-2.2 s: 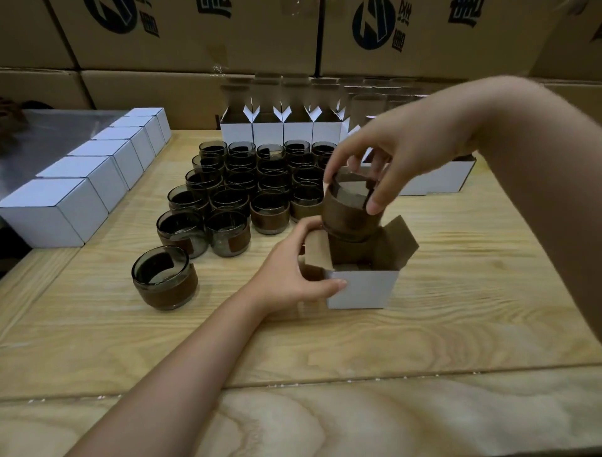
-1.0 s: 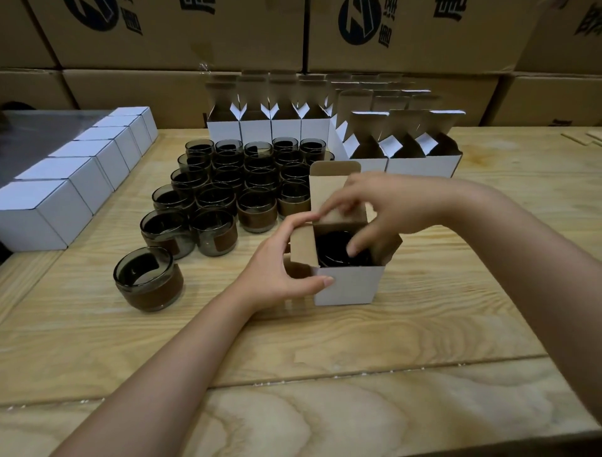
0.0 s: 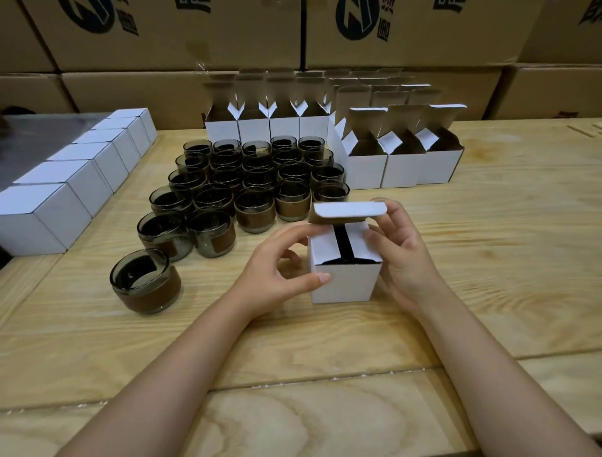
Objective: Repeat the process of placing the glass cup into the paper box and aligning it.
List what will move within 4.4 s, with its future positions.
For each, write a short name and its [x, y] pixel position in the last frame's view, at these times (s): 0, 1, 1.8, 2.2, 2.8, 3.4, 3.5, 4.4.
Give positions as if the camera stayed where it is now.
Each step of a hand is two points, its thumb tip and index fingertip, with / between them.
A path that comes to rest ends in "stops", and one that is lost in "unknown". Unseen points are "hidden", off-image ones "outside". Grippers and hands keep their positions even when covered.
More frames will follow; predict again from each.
white paper box: [344, 267] [342, 263] [304, 289] [89, 360] [1, 264] [29, 229] [10, 231] [10, 231]
white paper box: [365, 164] [365, 164] [365, 164] [365, 164] [365, 164] [365, 164] [365, 164] [381, 157]
left hand: [328, 271]/[327, 228] [325, 253]/[327, 235] [331, 300]/[305, 282] [123, 366]/[89, 346] [9, 287]/[18, 252] [3, 262]/[25, 221] [7, 246]/[26, 195] [295, 256]/[306, 249]
right hand: [362, 233]/[365, 207] [351, 256]/[360, 242] [361, 249]/[336, 235] [364, 246]/[339, 246] [360, 251]/[336, 247] [350, 248]/[337, 246] [358, 233]/[347, 225] [392, 155]/[392, 161]

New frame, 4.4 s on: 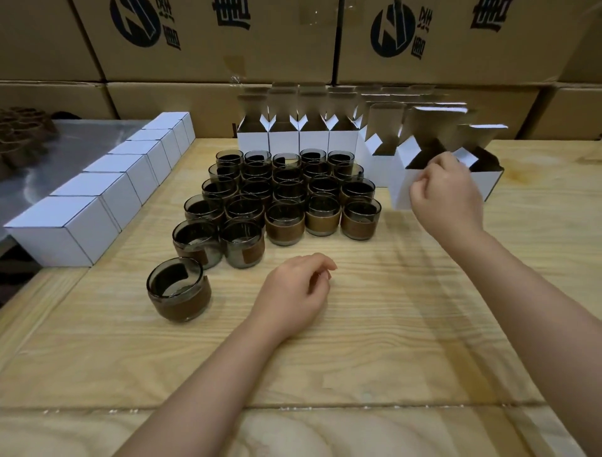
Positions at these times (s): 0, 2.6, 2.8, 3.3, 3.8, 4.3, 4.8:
smoked glass cup with brown sleeve: [179, 289] [261, 223] [340, 222] [349, 257] [348, 263] [351, 264] hidden
white paper box: [419, 177] [349, 285] [347, 285] [348, 286] [350, 285] stops
left hand: [326, 273]/[337, 266] [339, 280]/[327, 237] [346, 280]/[326, 231] [343, 277]/[328, 224] [346, 287]/[328, 225] [346, 287]/[314, 215] [348, 288]/[339, 246]
right hand: [430, 175]/[428, 181] [232, 212]/[231, 190] [319, 219]/[308, 202] [333, 269]/[315, 236] [340, 278]/[317, 252] [369, 254]/[366, 224] [368, 254]/[368, 226]

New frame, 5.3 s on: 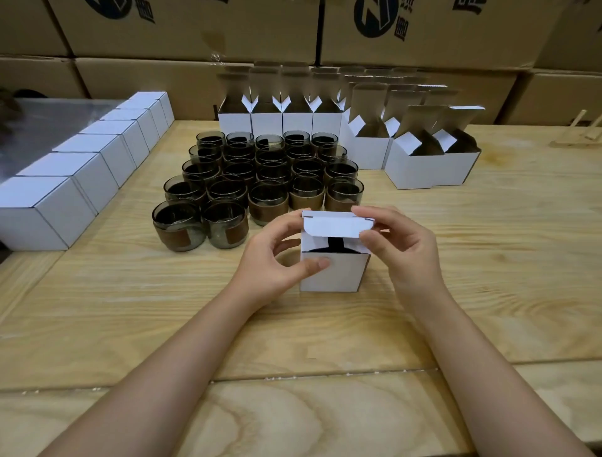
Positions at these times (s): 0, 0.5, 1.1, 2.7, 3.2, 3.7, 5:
white paper box: [334, 256] [336, 249] [335, 246] [117, 281] [54, 264] outside outside
white paper box: [412, 164] [412, 164] [412, 164] [412, 164] [412, 164] [412, 164] [411, 208]
left hand: [328, 260]/[320, 218] [319, 241]/[315, 239] [316, 241]/[308, 244] [130, 266]/[101, 266] unknown
right hand: [352, 234]/[352, 209] [355, 227]/[362, 205] [354, 231]/[359, 216] [351, 240]/[335, 239] [342, 245]/[332, 247] [338, 247]/[329, 250] [409, 207]/[415, 212]

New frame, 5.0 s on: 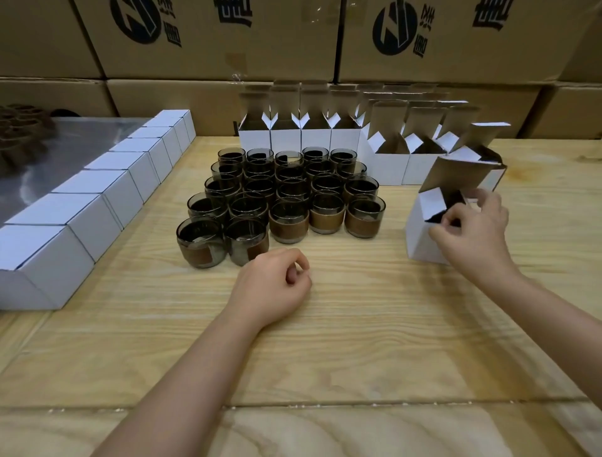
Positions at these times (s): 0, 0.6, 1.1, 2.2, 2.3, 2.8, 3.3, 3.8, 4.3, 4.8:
smoked glass cup with brown sleeve: [247, 240] [247, 240] [247, 240] [247, 240] [247, 240] [245, 247] [277, 215] [339, 239] [335, 252] [331, 251]
white paper box: [438, 229] [340, 276] [345, 279] [347, 288] [346, 287] [350, 289] [337, 272] stops
left hand: [307, 272]/[308, 270] [328, 272]/[326, 216] [325, 275]/[304, 233] [330, 276]/[322, 230] [329, 278]/[321, 228] [336, 298]/[326, 234] [323, 288]/[309, 235] [322, 284]/[309, 226] [322, 284]/[309, 227] [320, 280]/[291, 218]
right hand: [434, 226]/[441, 232] [323, 274]/[332, 264] [381, 251]/[373, 244] [265, 210]/[250, 213] [262, 220]/[250, 222] [235, 248]/[237, 226] [261, 195]/[246, 177] [312, 233]/[324, 217] [307, 231]/[315, 233] [350, 237]/[344, 217]

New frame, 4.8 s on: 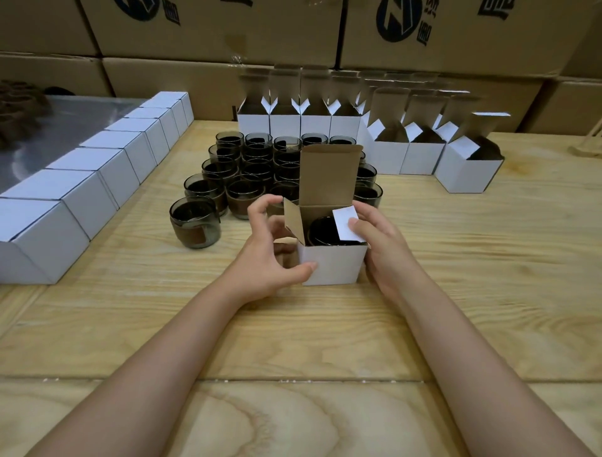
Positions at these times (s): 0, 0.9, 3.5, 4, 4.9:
white paper box: [332, 252] [333, 245] hidden [17, 290] [17, 290]
white paper box: [468, 167] [468, 167] [468, 167] [468, 167] [454, 191]
left hand: [315, 261]/[287, 199] [317, 262]/[296, 221] [69, 202]/[67, 171] [307, 232]/[308, 243] [308, 233]/[309, 242]
right hand: [346, 221]/[341, 201] [341, 238]/[345, 221] [324, 248]/[312, 251] [396, 207]/[390, 196] [447, 177]/[444, 183]

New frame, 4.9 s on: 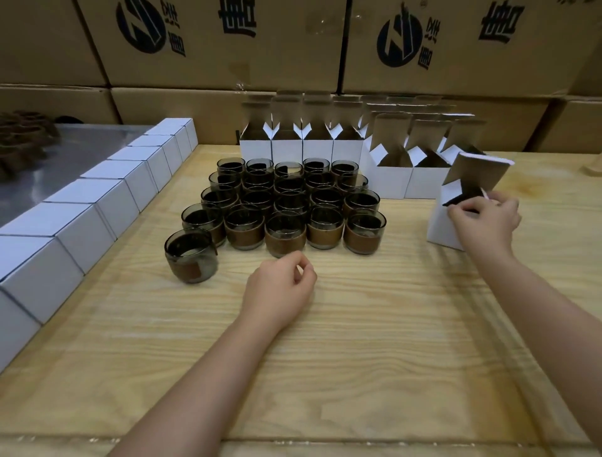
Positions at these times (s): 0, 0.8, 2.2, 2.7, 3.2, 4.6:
smoked glass cup with brown sleeve: [192, 256] [192, 256] [192, 256] [192, 280] [249, 221] [342, 270]
white paper box: [461, 221] [328, 281] hidden hidden [341, 295] [344, 299]
left hand: [308, 266]/[309, 275] [327, 255]/[312, 215] unknown
right hand: [453, 205]/[451, 211] [346, 254]/[332, 247] [257, 229]/[246, 207] [159, 277]/[212, 268] [228, 207]/[242, 170] [417, 236]/[408, 212]

